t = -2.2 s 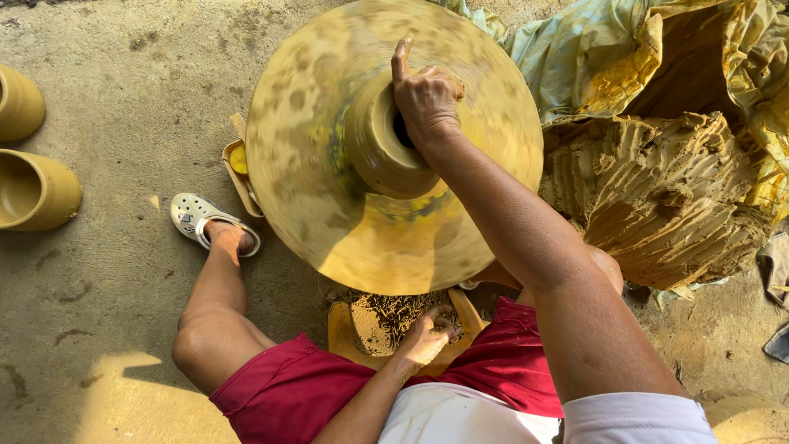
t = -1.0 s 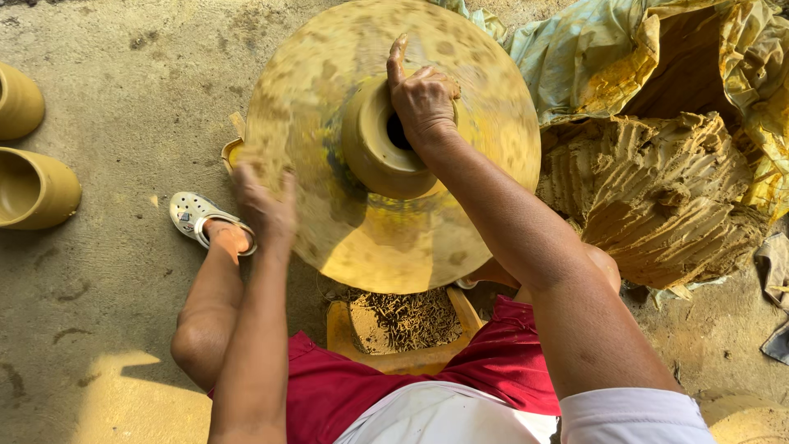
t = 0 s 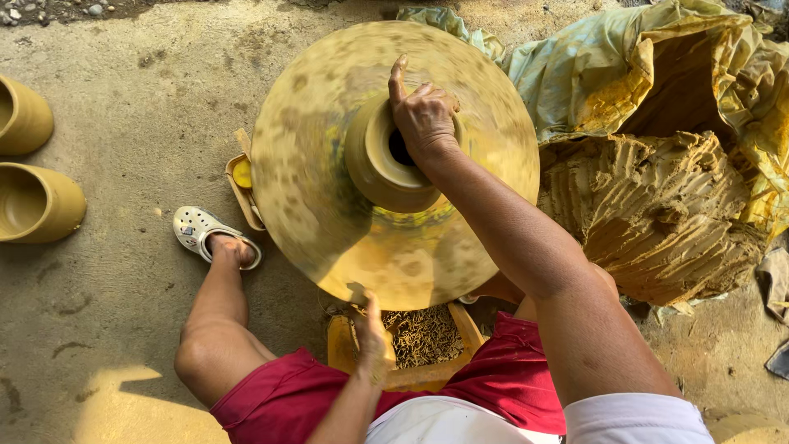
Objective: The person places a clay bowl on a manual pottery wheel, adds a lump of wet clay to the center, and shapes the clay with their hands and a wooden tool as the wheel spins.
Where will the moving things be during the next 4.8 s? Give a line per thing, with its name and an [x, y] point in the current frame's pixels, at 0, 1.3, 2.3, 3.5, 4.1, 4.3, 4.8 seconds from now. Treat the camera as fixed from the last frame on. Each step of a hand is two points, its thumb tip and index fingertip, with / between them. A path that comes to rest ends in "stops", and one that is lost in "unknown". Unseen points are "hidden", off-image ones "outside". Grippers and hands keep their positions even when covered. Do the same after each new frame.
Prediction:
round pottery wheel: [396, 165] [398, 167] [398, 145] stops
wet clay pot: [397, 152] [402, 154] [395, 152] [411, 142] stops
left hand: [336, 278]/[319, 278] [273, 213]/[256, 209] [453, 337]/[450, 312] [422, 333]/[418, 313] [442, 339]/[434, 316] [441, 340]/[433, 317] [419, 346]/[407, 320]
right hand: [421, 96]/[403, 58] [424, 101]/[402, 59] [420, 128]/[422, 59] [587, 326]/[578, 316] [559, 325]/[584, 316] [543, 354]/[569, 343] [644, 334]/[623, 331]

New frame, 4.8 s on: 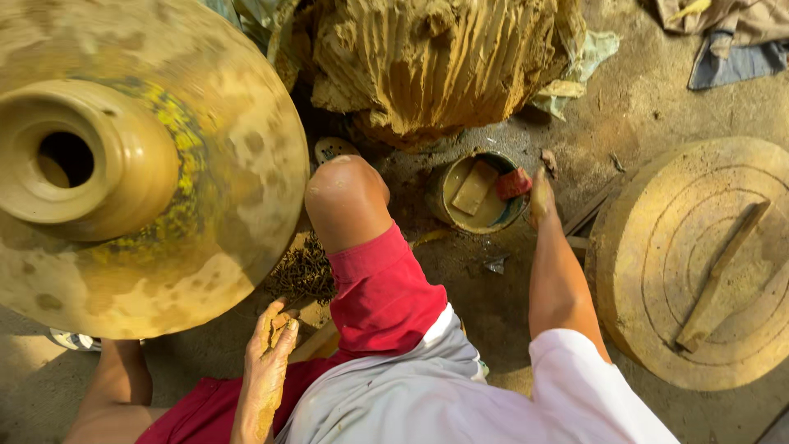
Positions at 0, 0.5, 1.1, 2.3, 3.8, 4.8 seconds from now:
red cloth strip: [514, 184] [531, 171] [500, 172] [479, 177] [614, 203] [548, 157]
left hand: [292, 326]/[281, 305] [288, 322]/[280, 302] [291, 322]/[280, 304] [301, 328]/[287, 308] [582, 206]/[629, 169] [613, 135]/[641, 105]
right hand: [544, 162]/[534, 168] [549, 154]/[554, 147] [510, 170]/[495, 164] [450, 185]/[453, 192] [594, 193]/[630, 195] [486, 202]/[480, 191]

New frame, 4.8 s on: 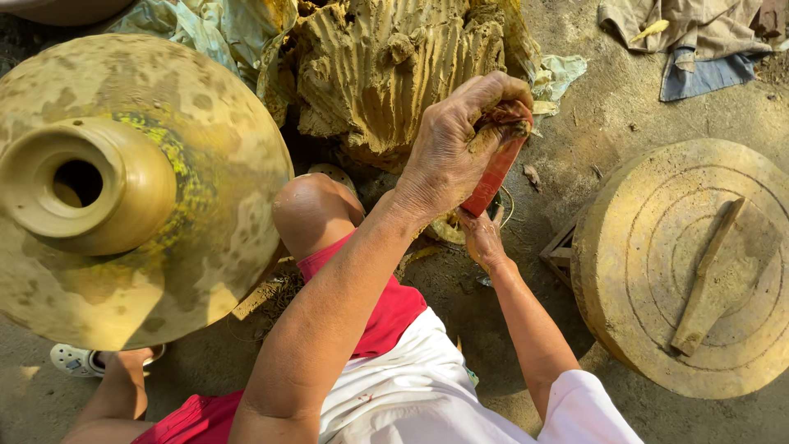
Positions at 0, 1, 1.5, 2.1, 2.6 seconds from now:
round pottery wheel: [123, 191] [134, 195] [48, 238] [48, 238] [141, 208]
red cloth strip: [497, 164] [283, 30] [94, 88] outside [82, 163]
left hand: [518, 132]/[529, 104] [35, 317]/[11, 332] [30, 299]/outside [38, 178]/outside [46, 281]/outside
right hand: [461, 216]/[456, 205] [199, 135]/[209, 122] [150, 239]/[161, 208] [56, 93]/[83, 50] [38, 121]/[1, 44]

